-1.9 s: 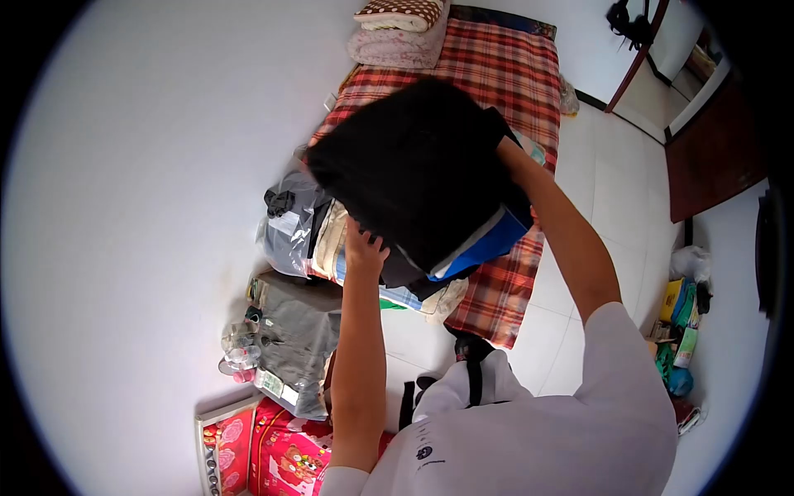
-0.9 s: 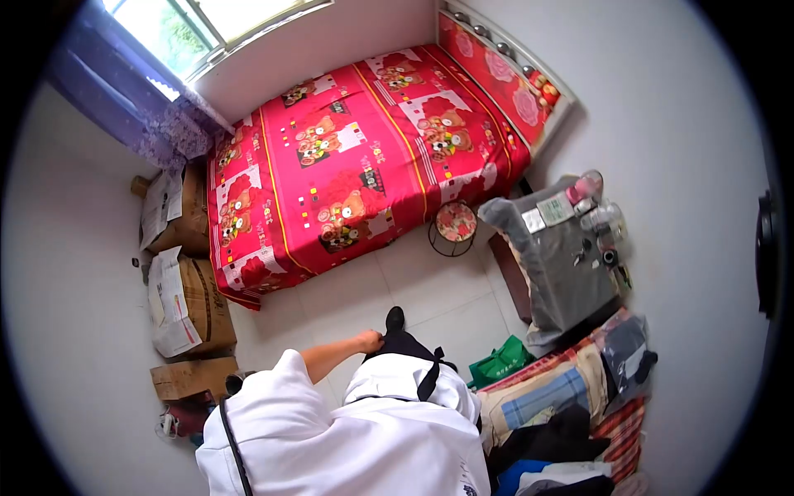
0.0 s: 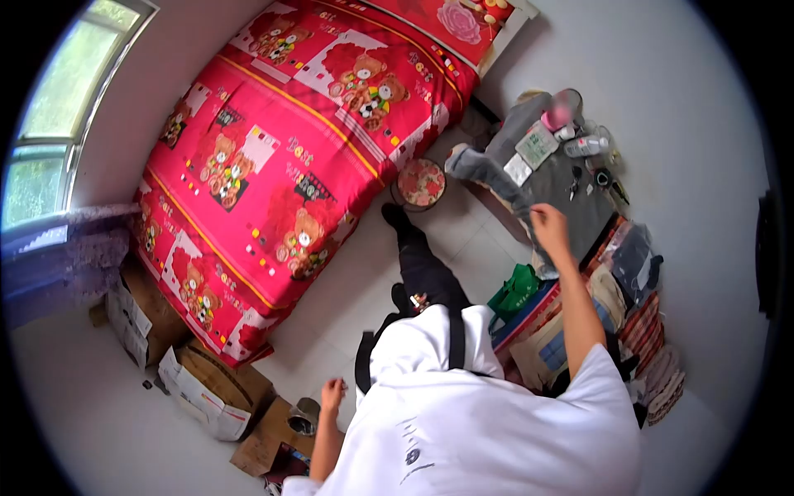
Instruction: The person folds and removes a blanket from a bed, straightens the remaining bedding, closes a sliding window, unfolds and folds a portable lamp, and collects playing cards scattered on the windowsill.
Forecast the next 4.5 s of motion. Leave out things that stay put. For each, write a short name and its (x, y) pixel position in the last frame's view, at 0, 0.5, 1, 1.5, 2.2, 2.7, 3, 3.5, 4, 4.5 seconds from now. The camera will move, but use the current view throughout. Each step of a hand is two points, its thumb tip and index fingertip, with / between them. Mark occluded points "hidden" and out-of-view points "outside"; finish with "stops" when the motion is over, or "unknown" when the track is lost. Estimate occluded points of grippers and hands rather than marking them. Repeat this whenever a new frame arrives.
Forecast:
red teddy bear blanket: (283, 155) (283, 155) (318, 128) (309, 164) (261, 171) (179, 231) (148, 232) (160, 208) (147, 208) (127, 246)
left hand: (340, 375)/(344, 378) (379, 297)/(382, 303) (370, 281)/(373, 288) (375, 317)/(379, 322) (387, 360)/(392, 360) (272, 342)/(277, 340) (215, 285)/(221, 279) (226, 211)/(227, 203) (146, 213)/(146, 201) (195, 360)/(191, 346)
right hand: (536, 212)/(536, 208) (463, 119)/(469, 117) (466, 106)/(467, 109) (459, 100)/(463, 105) (398, 68)/(398, 72) (229, 147)/(230, 153) (184, 186)/(189, 191) (185, 195)/(193, 198) (185, 162)/(193, 180) (166, 137)/(167, 152)

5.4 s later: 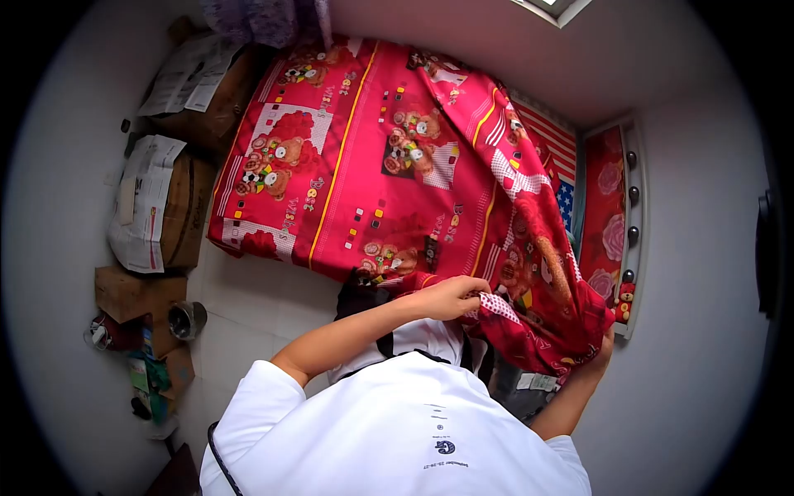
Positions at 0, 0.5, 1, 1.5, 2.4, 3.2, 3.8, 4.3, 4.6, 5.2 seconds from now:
red teddy bear blanket: (416, 186) (408, 189) (402, 180) (406, 183) (372, 189) (345, 171) (398, 168) (382, 164) (384, 172) (378, 187)
left hand: (480, 303)/(490, 298) (478, 300)/(484, 299) (490, 222)/(488, 241) (438, 220)/(434, 240) (453, 242)/(455, 244) (446, 232)/(451, 236) (354, 213)/(375, 217) (326, 230)/(334, 227) (301, 223)/(309, 220) (293, 227)/(304, 228)
right hand: (586, 319)/(586, 295) (574, 333)/(574, 316) (578, 361)/(583, 347) (607, 383)/(608, 366) (603, 322)/(594, 304) (453, 251)/(448, 238) (423, 259)/(420, 252) (470, 272)/(464, 266) (491, 276)/(484, 270) (547, 283)/(537, 278)

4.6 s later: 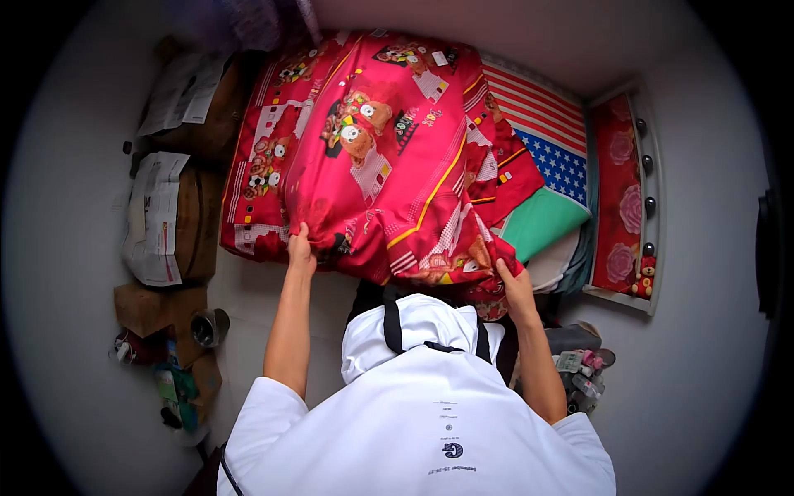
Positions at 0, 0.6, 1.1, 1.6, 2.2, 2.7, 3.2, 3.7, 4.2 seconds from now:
red teddy bear blanket: (378, 161) (373, 177) (380, 184) (391, 181) (332, 181) (299, 179) (326, 162) (317, 143) (313, 120)
left hand: (303, 221)/(312, 218) (295, 227)/(306, 226) (296, 235)/(306, 244) (337, 234)/(348, 249) (373, 203)/(382, 221) (382, 187)/(391, 205) (339, 245)/(343, 252) (320, 226)/(314, 209) (309, 190)/(314, 220)
right hand: (500, 259)/(493, 254) (561, 263)/(551, 258) (645, 299)/(640, 289) (637, 293)/(633, 284) (514, 242)/(528, 213) (391, 219)/(391, 219) (427, 255)/(430, 262) (428, 261)/(425, 264) (351, 237)/(351, 241)

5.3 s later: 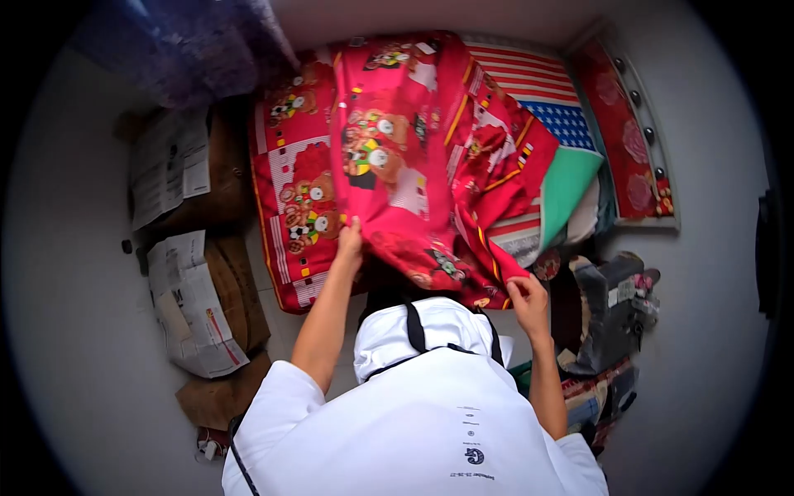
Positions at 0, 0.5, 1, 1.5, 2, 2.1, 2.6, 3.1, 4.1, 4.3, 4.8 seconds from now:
red teddy bear blanket: (397, 174) (415, 173) (410, 158) (394, 140) (393, 136) (394, 133) (380, 139) (393, 142) (384, 130) (374, 136) (355, 131)
playing card with red pips: (424, 48) (424, 48) (424, 48) (424, 48) (424, 48) (424, 48) (424, 48) (424, 48) (424, 48) (424, 48) (394, 77)
left hand: (355, 216)/(363, 218) (343, 233)/(349, 234) (370, 264)/(377, 271) (384, 275)/(380, 293) (378, 289)/(368, 307) (375, 284)/(364, 302) (332, 234)/(323, 254) (346, 234)/(332, 246) (357, 137)/(348, 132) (363, 147)/(350, 134) (346, 132)/(353, 137)
right hand: (512, 285)/(512, 282) (576, 276)/(576, 268) (530, 243)/(528, 235) (429, 221)/(427, 224) (384, 240)/(391, 249) (386, 245)/(391, 251) (417, 221)/(416, 221) (453, 145)/(461, 133) (427, 123)/(425, 118) (421, 94)/(422, 90) (396, 83)/(397, 84)

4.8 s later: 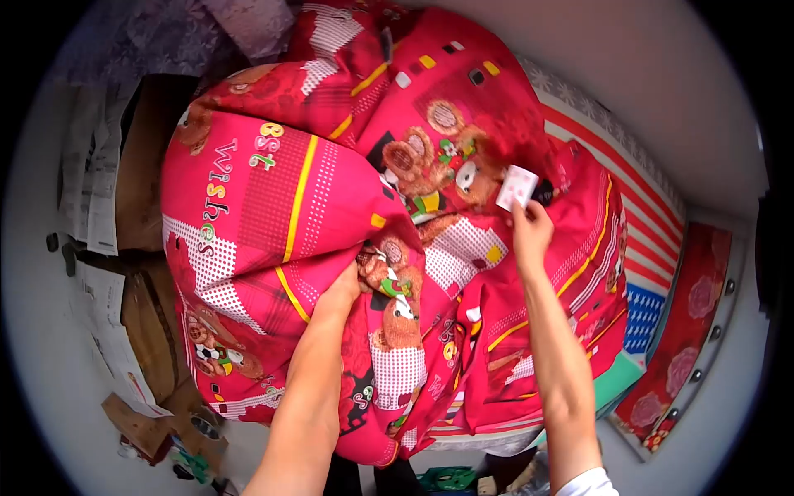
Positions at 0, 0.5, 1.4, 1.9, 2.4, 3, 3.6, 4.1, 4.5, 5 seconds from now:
red teddy bear blanket: (378, 242) (364, 214) (437, 216) (412, 245) (385, 321) outside outside outside outside outside
playing card with red pips: (516, 188) (354, 34) hidden hidden hidden hidden hidden hidden hidden hidden
left hand: (360, 241)/(370, 249) (364, 258)/(366, 255) (383, 274)/(372, 250) (379, 284)/(365, 249) (337, 330)/(341, 317) outside outside outside outside outside
right hand: (512, 203)/(512, 204) (379, 51)/(379, 53) unknown

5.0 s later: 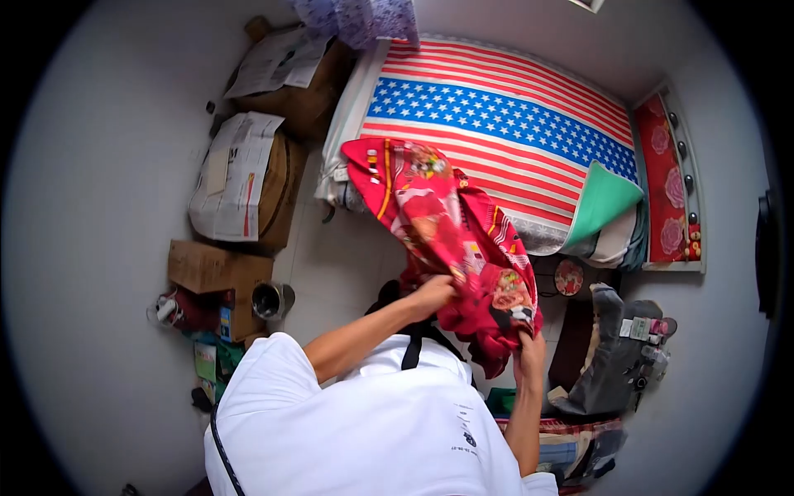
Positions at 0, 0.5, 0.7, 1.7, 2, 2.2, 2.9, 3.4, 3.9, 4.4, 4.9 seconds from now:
red teddy bear blanket: (453, 242) (434, 316) (434, 361) outside outside outside outside outside outside outside outside
left hand: (456, 293)/(469, 288) (397, 399)/(427, 390) (359, 391)/(380, 389) (308, 420)/(313, 418) (314, 453)/(319, 451) (313, 485)/(326, 487) outside outside outside outside outside
right hand: (521, 328)/(522, 316) (492, 368)/(501, 355) (480, 467)/(499, 451) outside outside outside outside (265, 482)/(284, 478) (276, 493)/outside outside outside

